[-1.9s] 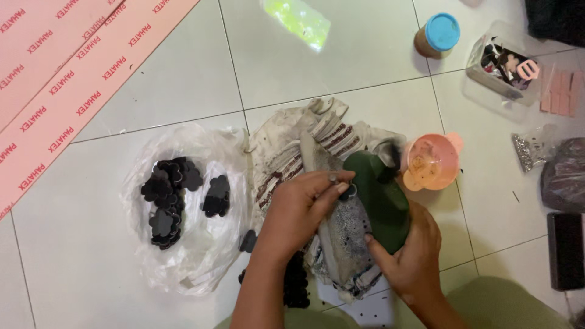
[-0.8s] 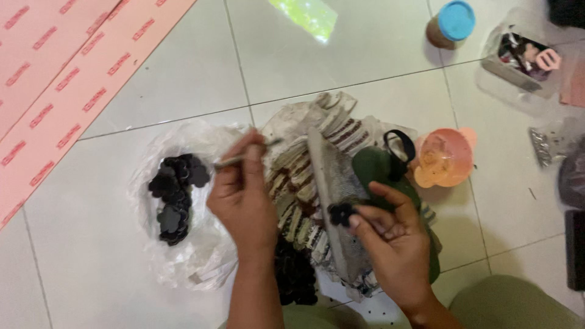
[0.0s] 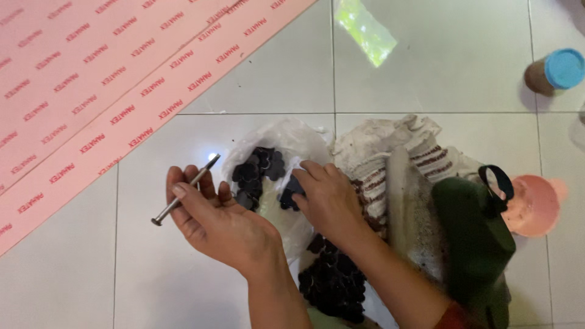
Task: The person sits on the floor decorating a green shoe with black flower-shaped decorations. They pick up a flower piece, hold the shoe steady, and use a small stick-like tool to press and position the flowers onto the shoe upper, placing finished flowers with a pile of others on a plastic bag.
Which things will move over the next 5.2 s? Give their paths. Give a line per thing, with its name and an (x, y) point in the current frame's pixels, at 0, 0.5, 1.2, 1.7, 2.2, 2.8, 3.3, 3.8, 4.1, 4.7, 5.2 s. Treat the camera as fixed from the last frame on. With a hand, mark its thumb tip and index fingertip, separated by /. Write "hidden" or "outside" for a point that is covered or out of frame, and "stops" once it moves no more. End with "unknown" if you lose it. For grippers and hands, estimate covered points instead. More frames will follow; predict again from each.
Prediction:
green plastic shoe last: (473, 245) (473, 245) (473, 245) (480, 232) (477, 229) (473, 234) (499, 250) (531, 270) (522, 265) (504, 255) (514, 252)
metal hole punch rod: (186, 190) (198, 183) (409, 187) (416, 194) (431, 200) (456, 220) (460, 225) (459, 221) (459, 221) hidden hidden
black flower cutout: hidden (306, 181) (426, 218) (432, 220) (432, 220) hidden hidden hidden hidden hidden hidden
left hand: (176, 189)/(175, 171) (187, 180)/(192, 161) (422, 197)/(427, 193) (426, 203)/(433, 202) (439, 209)/(441, 202) (447, 225)/(462, 213) (445, 229)/(460, 218) (444, 228)/(456, 217) (443, 228)/(451, 216) (437, 230)/(430, 227) (444, 228)/(444, 223)
right hand: (296, 199)/(294, 172) (317, 189)/(313, 178) (430, 233)/(438, 221) (467, 253)/(535, 231) (460, 249)/(522, 224) (448, 273)/(511, 235) outside (490, 316)/(551, 265) (517, 299)/outside (476, 305)/(527, 251) (476, 306)/(519, 251)

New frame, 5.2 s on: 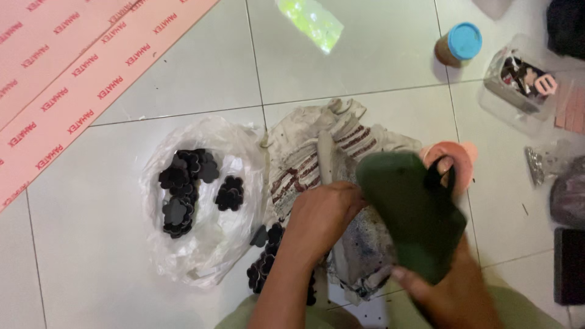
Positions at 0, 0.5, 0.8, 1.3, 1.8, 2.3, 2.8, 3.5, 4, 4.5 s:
green plastic shoe last: (416, 215) (404, 200) (401, 187) (401, 187) (401, 187) (401, 187) (401, 187) (405, 194) (406, 194) (402, 200)
metal hole punch rod: hidden (365, 196) (365, 202) (337, 184) (389, 222) (356, 194) (310, 155) (341, 170) (344, 171) (372, 191)
black flower cutout: hidden hidden (386, 213) (352, 210) hidden hidden hidden hidden hidden hidden
black flower cutout: hidden hidden hidden hidden hidden (222, 199) (346, 193) (356, 192) (356, 192) hidden
left hand: (363, 203)/(364, 198) (366, 205)/(373, 192) (378, 211)/(387, 201) (352, 192)/(342, 192) (381, 208)/(388, 192) (353, 187)/(351, 169) (321, 157)/(321, 160) (350, 178)/(355, 172) (353, 178)/(355, 176) (365, 197)/(375, 185)
right hand: (397, 269)/(429, 213) (394, 236)/(447, 205) (390, 236)/(419, 200) (363, 217)/(375, 188) (255, 210)/(253, 197) (224, 207)/(226, 197) (352, 197)/(359, 185) (410, 208)/(434, 182) (409, 207)/(429, 182) (383, 231)/(426, 192)

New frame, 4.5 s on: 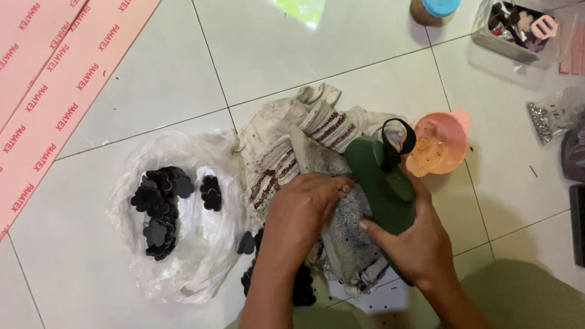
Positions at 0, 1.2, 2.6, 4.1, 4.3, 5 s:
green plastic shoe last: (382, 192) (520, 234) (409, 210) (368, 215) stops
metal hole punch rod: (346, 189) (346, 187) (345, 190) (260, 179) (273, 181) (291, 175)
black flower cutout: hidden hidden hidden (304, 197) (308, 202) (318, 202)
left hand: (339, 197)/(348, 182) (338, 200)/(341, 185) (336, 201)/(338, 188) (285, 188)/(283, 180) (295, 192)/(295, 184) (298, 183)/(309, 173)
right hand: (369, 225)/(412, 176) (415, 250)/(481, 188) (387, 254)/(410, 202) (313, 223)/(325, 182) (310, 229)/(325, 173) (322, 212)/(326, 187)

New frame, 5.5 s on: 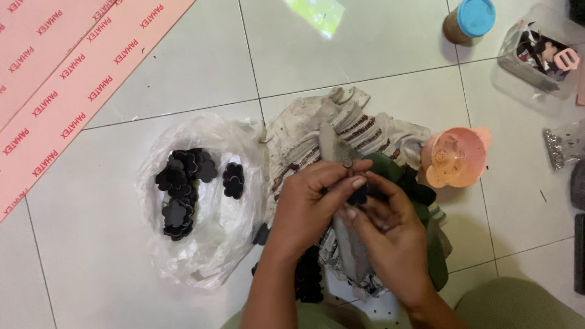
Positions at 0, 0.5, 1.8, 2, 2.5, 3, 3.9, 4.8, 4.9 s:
green plastic shoe last: (416, 210) (403, 200) (455, 200) (476, 217) (541, 269) (399, 192) stops
metal hole punch rod: (349, 169) (344, 167) (378, 183) (380, 182) (381, 181) (347, 174) (270, 148) hidden hidden
black flower cutout: (357, 193) (360, 187) hidden hidden hidden (370, 186) (354, 206) hidden hidden
left hand: (358, 183)/(361, 172) (360, 178)/(354, 180) (366, 191)/(390, 171) (372, 191)/(389, 171) (370, 192)/(383, 177) (363, 182)/(370, 169) (301, 149)/(301, 145) (399, 257)/(387, 238) (383, 265)/(373, 238)
right hand: (356, 215)/(366, 185) (389, 230)/(436, 187) (437, 234)/(491, 191) (515, 247)/outside (436, 238)/(510, 192) (390, 220)/(447, 177) (367, 209)/(378, 182) (390, 268)/(401, 230) (383, 284)/(387, 246)

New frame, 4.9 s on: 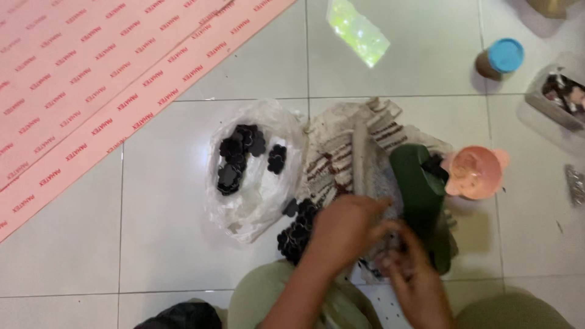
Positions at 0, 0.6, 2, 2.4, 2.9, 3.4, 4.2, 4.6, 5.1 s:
metal hole punch rod: hidden (350, 282) (350, 282) (350, 282) (350, 282) (350, 282) (352, 283) (388, 189) (354, 162)
black flower cutout: hidden hidden hidden (276, 170) (369, 184) (373, 183) (380, 182) stops
left hand: (392, 226)/(386, 207) (254, 190)/(253, 178) (237, 160)/(222, 154) (287, 176)/(276, 160) (396, 191)/(374, 162) (376, 189)/(402, 154) (382, 182)/(381, 157) (376, 198)/(384, 183) (358, 165)/(362, 158)
right hand: (390, 264)/(398, 233) (360, 281)/(359, 277) (361, 281)/(361, 275) (361, 279)/(362, 274) (359, 278)/(361, 272) (363, 277)/(362, 269) (363, 283)/(363, 274) (392, 199)/(388, 183) (412, 209)/(463, 174)

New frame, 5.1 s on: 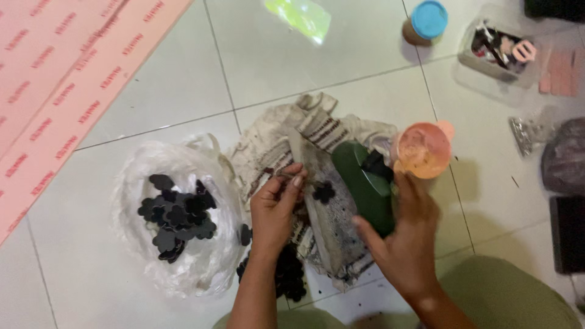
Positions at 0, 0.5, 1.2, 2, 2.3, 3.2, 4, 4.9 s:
green plastic shoe last: (366, 187) (363, 188) (362, 188) (522, 286) (380, 226) (444, 212) (470, 262) (357, 187)
metal hole punch rod: (292, 176) (299, 177) (322, 185) (339, 189) (338, 190) (336, 190) (338, 190) (313, 193)
black flower cutout: (324, 192) (324, 192) (324, 192) hidden hidden hidden hidden (336, 203)
left hand: (296, 180)/(300, 170) (301, 182)/(307, 171) (321, 195)/(328, 175) (326, 205)/(341, 182) (327, 207)/(334, 195) (325, 204)/(338, 186) (328, 207)/(338, 188) (318, 202)/(327, 192)
right hand: (359, 220)/(401, 175) (354, 216)/(393, 177) (351, 221)/(395, 176) (469, 231)/(558, 200) (372, 285)/(400, 218) (405, 270)/(449, 209) (389, 269)/(430, 206) (345, 223)/(363, 195)

